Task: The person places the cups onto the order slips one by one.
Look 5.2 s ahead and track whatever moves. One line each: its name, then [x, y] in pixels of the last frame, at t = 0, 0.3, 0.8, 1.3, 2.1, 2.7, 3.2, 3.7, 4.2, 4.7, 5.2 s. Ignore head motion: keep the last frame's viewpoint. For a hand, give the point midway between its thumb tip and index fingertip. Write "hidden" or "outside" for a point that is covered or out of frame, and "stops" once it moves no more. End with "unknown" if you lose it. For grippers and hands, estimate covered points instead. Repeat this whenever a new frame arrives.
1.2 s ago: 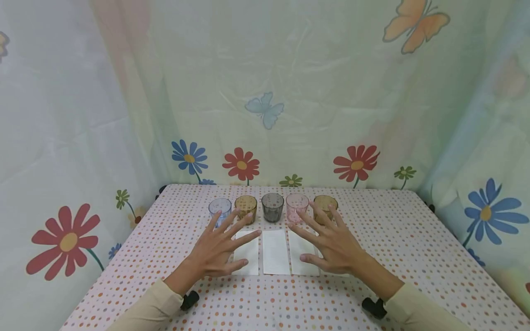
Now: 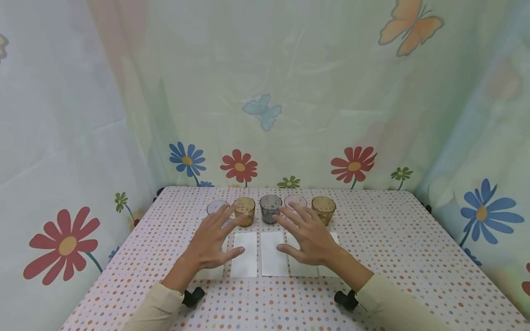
left hand: [256, 231] [249, 221] [233, 210] [229, 207] [222, 206] [218, 206] [217, 207] stops
right hand: [287, 232] [277, 229] [266, 220] [253, 214] [237, 208] [231, 207] stops

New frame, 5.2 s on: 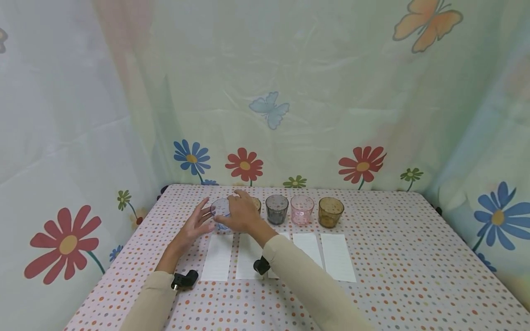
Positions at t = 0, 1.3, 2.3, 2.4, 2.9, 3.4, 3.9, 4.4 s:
blue translucent cup: [221, 213] [218, 213] [219, 238] [218, 240] stops
left hand: [222, 211] [220, 218] [224, 230] [224, 231] [226, 233] [228, 234] [230, 235] [234, 238]
right hand: [233, 207] [228, 208] [228, 234] [227, 236] [227, 239] [228, 239] [231, 235] [239, 228]

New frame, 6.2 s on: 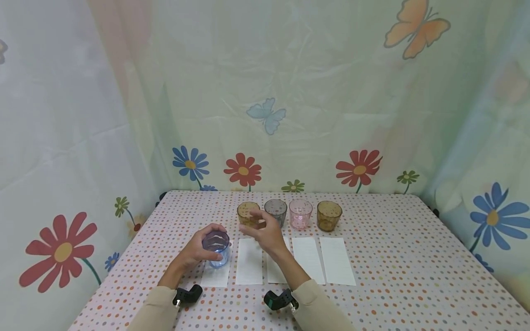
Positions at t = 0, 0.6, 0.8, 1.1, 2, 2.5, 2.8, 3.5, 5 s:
amber translucent cup: [248, 215] [248, 215] [248, 215] [248, 215] [248, 215] [248, 214] [248, 214] [247, 216] [246, 227]
right hand: [257, 220] [262, 216] [263, 213] [263, 211] [259, 207] [259, 208] [259, 208] [259, 208] [255, 221]

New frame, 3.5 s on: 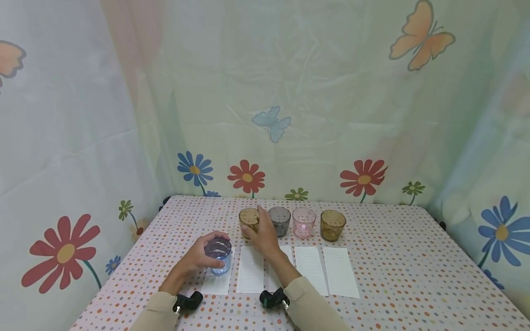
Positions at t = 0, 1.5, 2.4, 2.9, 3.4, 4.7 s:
amber translucent cup: [250, 222] [249, 234] [252, 245] [252, 249] [251, 252] [250, 255]
right hand: [262, 215] [258, 228] [262, 239] [262, 245] [261, 248] [260, 252]

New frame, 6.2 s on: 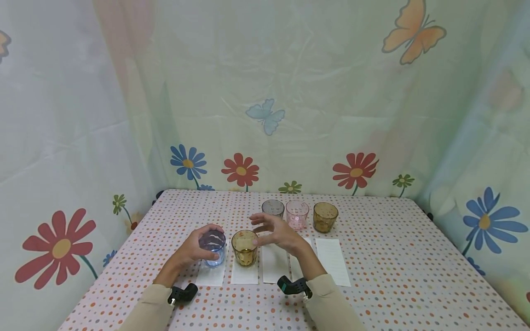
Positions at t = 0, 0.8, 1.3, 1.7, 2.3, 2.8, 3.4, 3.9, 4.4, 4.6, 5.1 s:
right hand: [262, 230] [279, 213] [285, 210] [287, 209] [286, 210] [284, 210] [282, 206] stops

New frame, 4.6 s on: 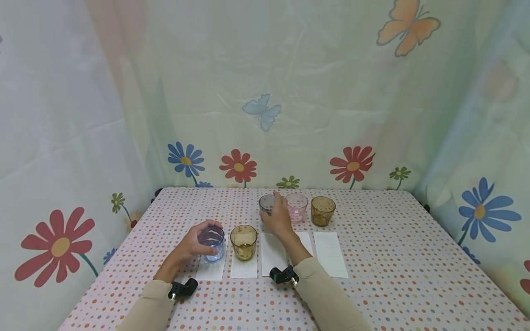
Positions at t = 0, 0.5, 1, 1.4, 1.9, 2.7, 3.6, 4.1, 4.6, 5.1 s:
gray translucent cup: [269, 208] [268, 208] [268, 208] [268, 209] [268, 209] [270, 210] [271, 214] [274, 218] [273, 221] [274, 225]
right hand: [279, 200] [279, 200] [278, 201] [278, 201] [278, 201] [280, 201] [280, 207] [283, 211] [282, 215] [282, 220]

